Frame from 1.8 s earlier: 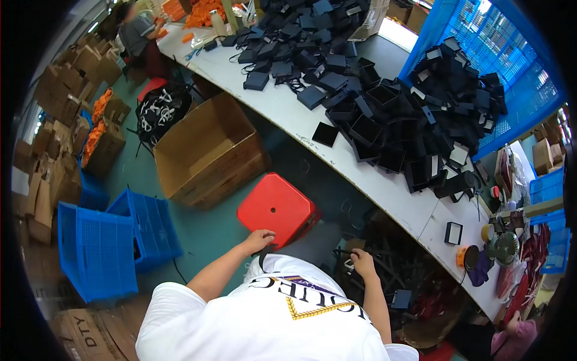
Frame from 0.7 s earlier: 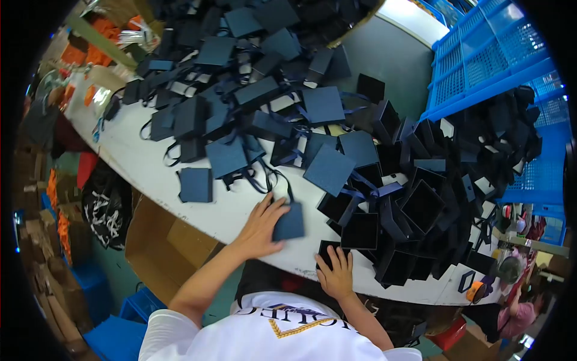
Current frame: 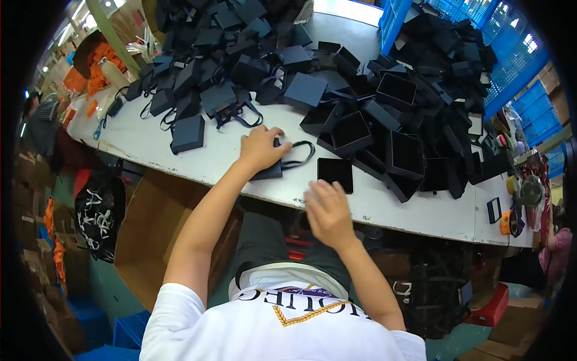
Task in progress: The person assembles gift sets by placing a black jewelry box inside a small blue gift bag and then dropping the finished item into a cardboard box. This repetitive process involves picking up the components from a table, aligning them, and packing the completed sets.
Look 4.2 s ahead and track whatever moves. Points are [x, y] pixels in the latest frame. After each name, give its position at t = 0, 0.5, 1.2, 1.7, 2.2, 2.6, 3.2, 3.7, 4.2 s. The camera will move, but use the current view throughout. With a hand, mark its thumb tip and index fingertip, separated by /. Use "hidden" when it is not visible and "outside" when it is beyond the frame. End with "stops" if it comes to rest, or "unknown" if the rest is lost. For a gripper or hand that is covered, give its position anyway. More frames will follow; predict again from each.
small blue gift bag: [267, 164] [267, 168] [262, 162] [261, 164] [227, 161] [224, 170] [227, 167] [213, 171] [238, 175]
black jewelry box tray: [352, 134] [352, 134] [352, 134] [352, 134] [358, 148] [279, 168] [279, 168] [278, 168] [306, 169]
left hand: [285, 146]/[279, 138] [285, 148]/[282, 145] [253, 165]/[250, 163] [256, 188]/[243, 173] [227, 184]/[211, 171] [223, 189]/[209, 179] [229, 188]/[215, 177] [211, 192]/[196, 186] [231, 196]/[217, 186]
right hand: [310, 209]/[307, 193] [276, 204]/[274, 190] [274, 192]/[266, 174] [379, 167]/[385, 156] [337, 171]/[358, 136] [294, 193]/[315, 163] [417, 83]/[434, 65] [290, 161]/[282, 141] [327, 175]/[330, 165]

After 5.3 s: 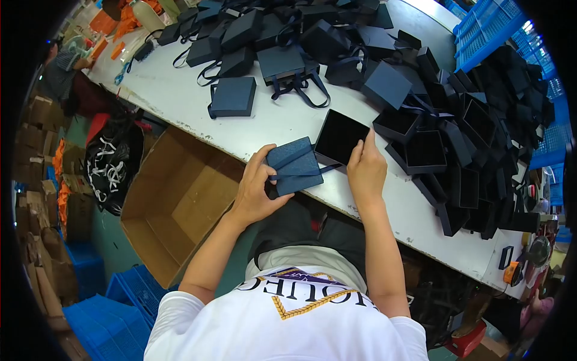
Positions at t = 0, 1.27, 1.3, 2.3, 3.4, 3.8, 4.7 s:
small blue gift bag: [294, 166] [305, 178] [303, 177] [238, 220] stops
small blue gift bag: [281, 63] [281, 63] [281, 63] [281, 63] [313, 60] [338, 161] [340, 155]
black jewelry box tray: [425, 152] [425, 152] [425, 152] [425, 152] [425, 152] [425, 152] [387, 210]
left hand: [288, 196]/[273, 177] [297, 202]/[286, 175] [297, 203]/[285, 176] [226, 220]/[223, 215] [286, 67]/[313, 48] [358, 179]/[364, 168] [319, 179]/[339, 146]
right hand: [358, 144]/[368, 129] [308, 172]/[317, 149] [306, 174]/[316, 149] [322, 200]/[329, 177] [329, 205]/[334, 185] [353, 220]/[356, 205] [385, 237]/[389, 224]

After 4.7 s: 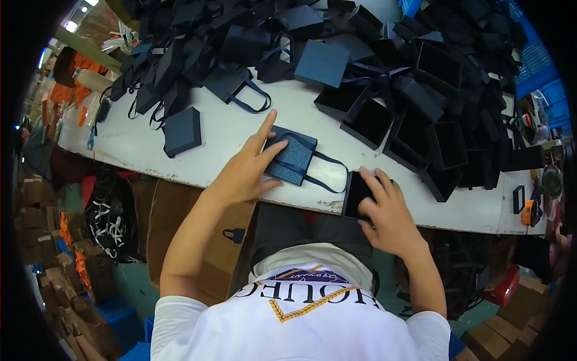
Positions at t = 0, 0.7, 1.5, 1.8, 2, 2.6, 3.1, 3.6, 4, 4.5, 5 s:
small blue gift bag: [289, 155] [274, 175] [215, 206] [178, 223] [178, 223] [178, 223] hidden hidden hidden hidden hidden
black jewelry box tray: [362, 194] [309, 157] hidden hidden hidden hidden hidden hidden hidden hidden hidden
small blue gift bag: [182, 131] [182, 131] [182, 131] [181, 132] [198, 129] [259, 179] [260, 181] [253, 184] [250, 191] stops
black jewelry box tray: [341, 99] [341, 99] [341, 99] [341, 99] [341, 99] [341, 99] [341, 99] [314, 170] [303, 166] [281, 154] [287, 181]
left hand: [277, 185]/[284, 146] [275, 202]/[251, 194] [236, 227]/[202, 203] [187, 152]/[158, 131] [198, 147]/[183, 119] [253, 155]/[242, 151] [275, 202]/[250, 204] [252, 214]/[235, 203] [247, 226]/[225, 219] [246, 219]/[223, 215] [245, 220]/[227, 209]
right hand: [366, 224]/[365, 210] [311, 183]/[319, 132] [255, 215]/[256, 158] [288, 188]/[290, 153] [297, 198]/[298, 165] [274, 211]/[262, 196] [304, 169]/[305, 154] [327, 197]/[332, 190] [316, 191]/[312, 137] [291, 178]/[291, 121] [301, 201]/[271, 155]

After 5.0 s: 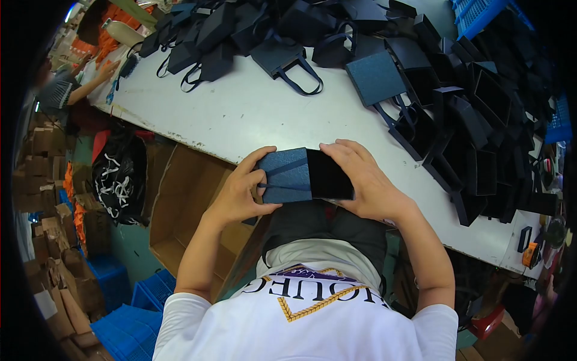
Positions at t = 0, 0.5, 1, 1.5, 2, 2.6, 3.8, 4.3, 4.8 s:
small blue gift bag: [376, 79] [376, 79] [354, 104] [348, 168] [353, 173] [337, 173] [306, 161] [308, 171] [316, 172]
black jewelry box tray: [415, 132] [415, 132] [415, 132] [415, 132] [415, 132] [407, 139] [337, 128] [347, 156] [341, 165]
left hand: [275, 206]/[258, 191] [283, 203]/[263, 183] [258, 180]/[241, 148] [313, 187]/[319, 173] [354, 141]/[345, 137] [321, 197]/[303, 180] [303, 187]/[281, 163] [297, 200]/[285, 163] [314, 198]/[302, 162]
right hand: [340, 197]/[323, 144] [259, 204]/[279, 127] [340, 131]/[377, 67] [348, 216]/[344, 196] [343, 210]/[336, 191] [406, 120]/[401, 114] [360, 132]/[367, 112] [365, 156]/[364, 131] [325, 177]/[334, 155]

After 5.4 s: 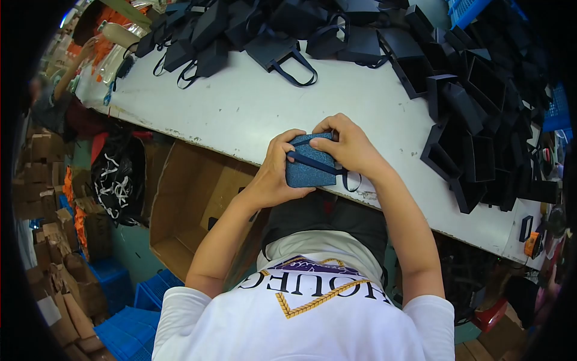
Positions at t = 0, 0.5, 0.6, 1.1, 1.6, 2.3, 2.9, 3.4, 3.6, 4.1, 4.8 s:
small blue gift bag: [311, 161] [311, 160] [311, 160] [188, 215] hidden hidden hidden hidden hidden hidden hidden
small blue gift bag: [324, 43] [324, 43] [324, 43] [324, 43] [326, 130] [333, 144] [321, 147] [312, 147] [310, 149] [307, 146] [307, 162]
black jewelry box tray: hidden hidden hidden hidden [472, 158] [472, 158] [410, 161] [383, 169] [376, 171] [343, 125] hidden
left hand: [310, 190]/[295, 151] [311, 188]/[295, 149] [311, 188]/[295, 150] [198, 224]/[161, 215] [303, 152]/[291, 114] [335, 175]/[337, 137] [324, 176]/[301, 169] [308, 181]/[286, 167] [308, 183]/[283, 170] [309, 177]/[283, 170] [312, 187]/[301, 150]
right hand: [313, 146]/[316, 136] [356, 116]/[347, 113] [357, 111]/[350, 118] [354, 54]/[366, 29] [344, 156]/[350, 132] [391, 178]/[397, 158] [419, 205]/[426, 203] [423, 185]/[401, 150] [400, 190]/[390, 146] [355, 148]/[368, 102] [297, 193]/[311, 119]

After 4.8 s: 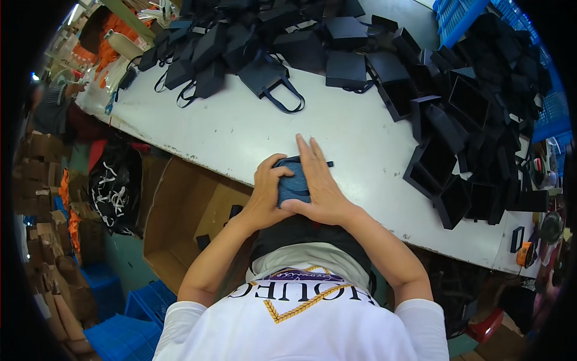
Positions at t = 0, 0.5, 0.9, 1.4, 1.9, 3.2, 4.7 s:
small blue gift bag: [293, 182] [214, 220] hidden hidden hidden hidden hidden
small blue gift bag: [346, 69] [340, 79] [335, 164] [314, 177] [319, 194] [295, 168] [278, 184]
black jewelry box tray: hidden hidden hidden [453, 202] [453, 202] [408, 217] [320, 180]
left hand: [298, 206]/[287, 171] [232, 217]/[199, 192] [326, 188]/[328, 138] [295, 177]/[288, 180] [347, 174]/[340, 161] [294, 194]/[276, 190] [275, 208]/[263, 184]
right hand: [282, 211]/[296, 143] [353, 98]/[347, 56] [354, 126]/[348, 161] [328, 228]/[333, 217] [330, 211]/[329, 186] [389, 239]/[436, 206] [328, 201]/[321, 157]

